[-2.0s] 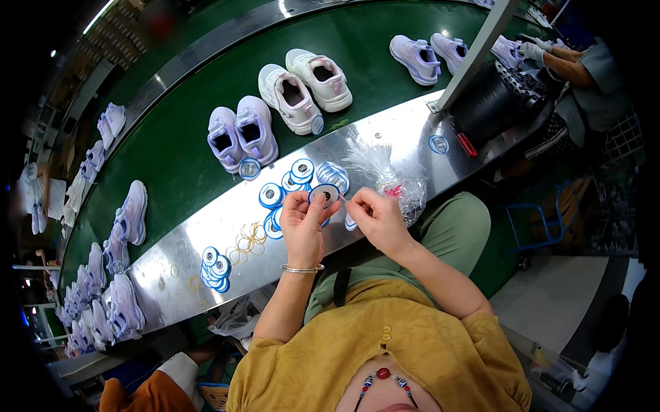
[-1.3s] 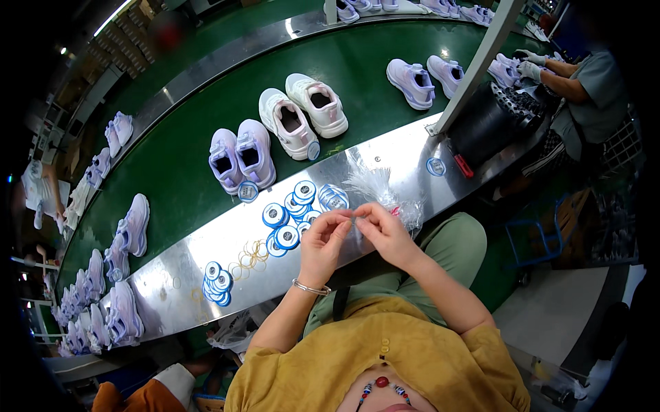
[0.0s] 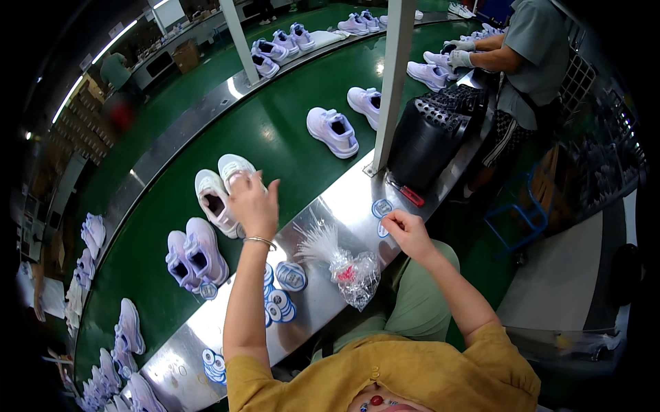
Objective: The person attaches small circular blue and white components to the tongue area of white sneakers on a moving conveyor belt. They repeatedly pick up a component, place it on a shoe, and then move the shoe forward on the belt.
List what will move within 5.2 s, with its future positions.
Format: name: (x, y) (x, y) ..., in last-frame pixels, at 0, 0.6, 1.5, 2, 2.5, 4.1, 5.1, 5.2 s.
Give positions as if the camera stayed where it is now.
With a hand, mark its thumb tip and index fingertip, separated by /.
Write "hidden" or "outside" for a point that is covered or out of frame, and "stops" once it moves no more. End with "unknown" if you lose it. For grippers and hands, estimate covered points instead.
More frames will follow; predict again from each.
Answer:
lavender sneaker with dial: (332, 132) (329, 142) (326, 150) (327, 144) (327, 144) (334, 129) (349, 126) (349, 126)
round blue and white hang tags on a loop: (383, 229) (391, 217) (354, 192) (333, 178) (328, 179) hidden hidden hidden
left hand: (275, 183)/(261, 174) (328, 159)/(333, 149) (315, 175)/(317, 176) (327, 165)/(327, 166) (316, 165)/(315, 166) (269, 205)/(263, 194) (389, 239)/(375, 219) (389, 238)/(374, 219)
right hand: (381, 222)/(383, 224) (387, 211)/(388, 212) (335, 178)/(338, 179) (331, 158)/(328, 156) (326, 160)/(327, 162) (346, 140)/(338, 135) (347, 182)/(346, 174) (348, 184)/(345, 178)

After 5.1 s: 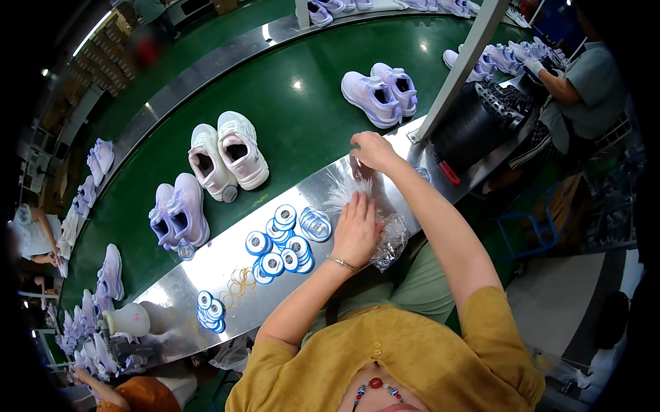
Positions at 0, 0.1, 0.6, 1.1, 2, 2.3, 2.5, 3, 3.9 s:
round blue and white hang tags on a loop: hidden hidden hidden hidden (329, 215) (330, 216) (331, 216) (328, 201) hidden
left hand: (381, 224)/(371, 200) (380, 222)/(370, 199) (378, 218)/(370, 195) (380, 216)/(371, 195) (330, 221)/(321, 208) (325, 219)/(321, 212) (322, 215)/(319, 207) (327, 203)/(323, 196) (359, 216)/(357, 214)
right hand: (352, 153)/(353, 145) (352, 155)/(352, 148) (351, 154)/(349, 153) (349, 153)/(348, 152) (393, 178)/(393, 178) (370, 204)/(372, 206) (346, 214)/(347, 211) (335, 197)/(335, 196) (365, 210)/(365, 207)

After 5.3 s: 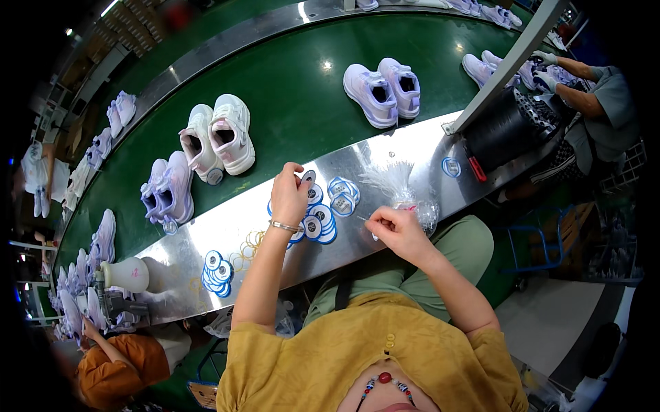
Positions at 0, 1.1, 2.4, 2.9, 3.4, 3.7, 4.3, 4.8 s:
lavender sneaker with dial: (370, 96) (370, 96) (396, 84) (367, 81) (304, 92) (301, 98) (296, 93) (296, 93)
lavender sneaker with dial: (401, 88) (401, 88) (401, 88) (395, 77) (338, 93) (337, 99) (329, 72) (329, 72)
lavender sneaker with dial: hidden hidden outside outside outside outside (394, 23) (379, 107)
lavender sneaker with dial: hidden hidden outside outside outside outside (420, 11) (432, 83)
round blue and white hang tags on a loop: (375, 233) (358, 195) (491, 241) (439, 39) (438, 46) (437, 49) (436, 57) (458, 184)
left hand: (308, 183)/(298, 174) (355, 196)/(354, 194) (423, 119)/(416, 101) (412, 98)/(412, 84) (353, 122)/(353, 106) (352, 133)/(354, 111) (389, 81)/(366, 60) (420, 147)/(351, 124)
right hand: (370, 225)/(374, 226) (369, 192)/(370, 193) (490, 220)/(491, 223) (434, 17)/(430, 18) outside outside (430, 36)/(430, 40) (447, 148)/(445, 141)

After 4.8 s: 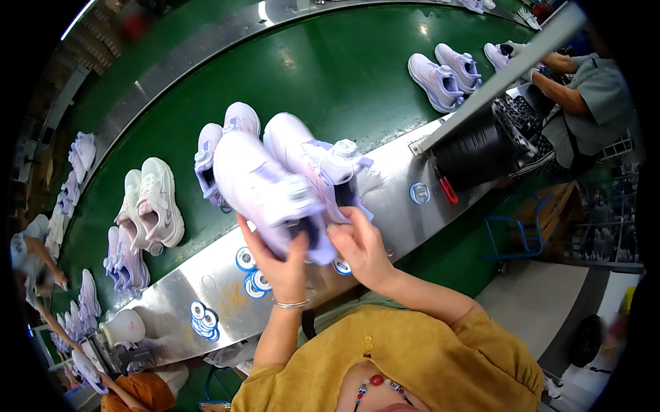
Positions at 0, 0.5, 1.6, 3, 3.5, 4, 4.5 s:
lavender sneaker with dial: (266, 196) (288, 253) (356, 220) stops
lavender sneaker with dial: (315, 165) (376, 170) (383, 161) stops
round blue and white hang tags on a loop: (341, 265) (400, 237) hidden (398, 277) (399, 276) (392, 265) (378, 261)
left hand: (302, 235)/(244, 213) (306, 276)/(259, 254) (363, 296)/(362, 293) (361, 273)/(361, 269) (344, 266)/(345, 260) (351, 268)/(350, 265) (354, 275)/(353, 271)
right hand: (330, 233)/(336, 216) (396, 205)/(399, 203) (385, 297)/(382, 291) (387, 268)/(386, 265) (390, 264)/(387, 263) (401, 258)/(393, 238) (391, 262)/(384, 250)

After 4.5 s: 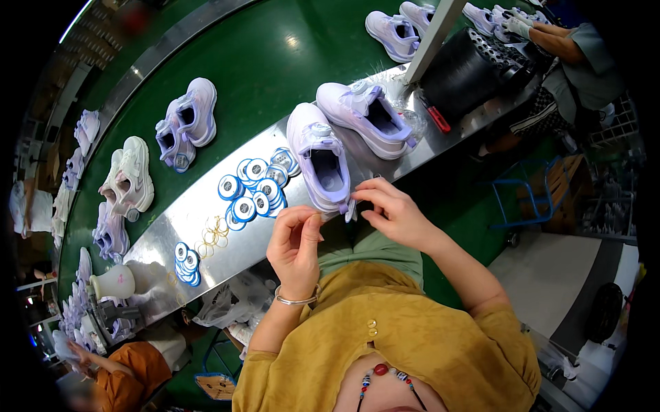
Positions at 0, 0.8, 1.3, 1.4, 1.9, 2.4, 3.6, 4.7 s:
lavender sneaker with dial: (319, 158) (319, 158) (319, 158) (319, 158) (319, 158) (322, 137) (322, 132) (318, 125)
round blue and white hang tags on a loop: (351, 210) (355, 202) (350, 200) (351, 199) (353, 200) (353, 193) hidden hidden
left hand: (314, 218)/(314, 214) (341, 203)/(339, 197) (340, 195)/(338, 169) (340, 195)/(338, 168) (342, 196)/(339, 161) (318, 165)/(296, 138) (335, 162)/(336, 147) (339, 156)/(341, 145)
right hand: (368, 214)/(358, 199) (366, 194)/(363, 185) (357, 186)/(353, 181) (356, 188)/(353, 181) (359, 194)/(362, 186) (362, 152)/(359, 133) (351, 141)/(343, 138) (334, 136)/(315, 118)

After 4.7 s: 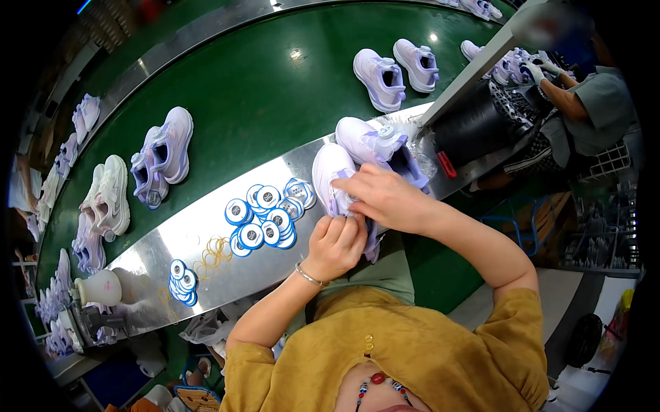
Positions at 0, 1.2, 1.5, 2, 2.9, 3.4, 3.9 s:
lavender sneaker with dial: (341, 196) (339, 183) (336, 181) (335, 176) (331, 171) (330, 167) (337, 162)
left hand: (355, 227)/(360, 217) (354, 217)/(358, 205) (350, 216)/(355, 204) (350, 210)/(352, 200) (347, 206)/(349, 198) (346, 199)/(347, 193) (343, 202)/(345, 186)
right hand: (355, 207)/(338, 184) (357, 198)/(339, 180) (351, 197)/(339, 181) (351, 191)/(335, 175) (346, 188)/(341, 176) (354, 183)/(345, 167) (363, 174)/(353, 149)

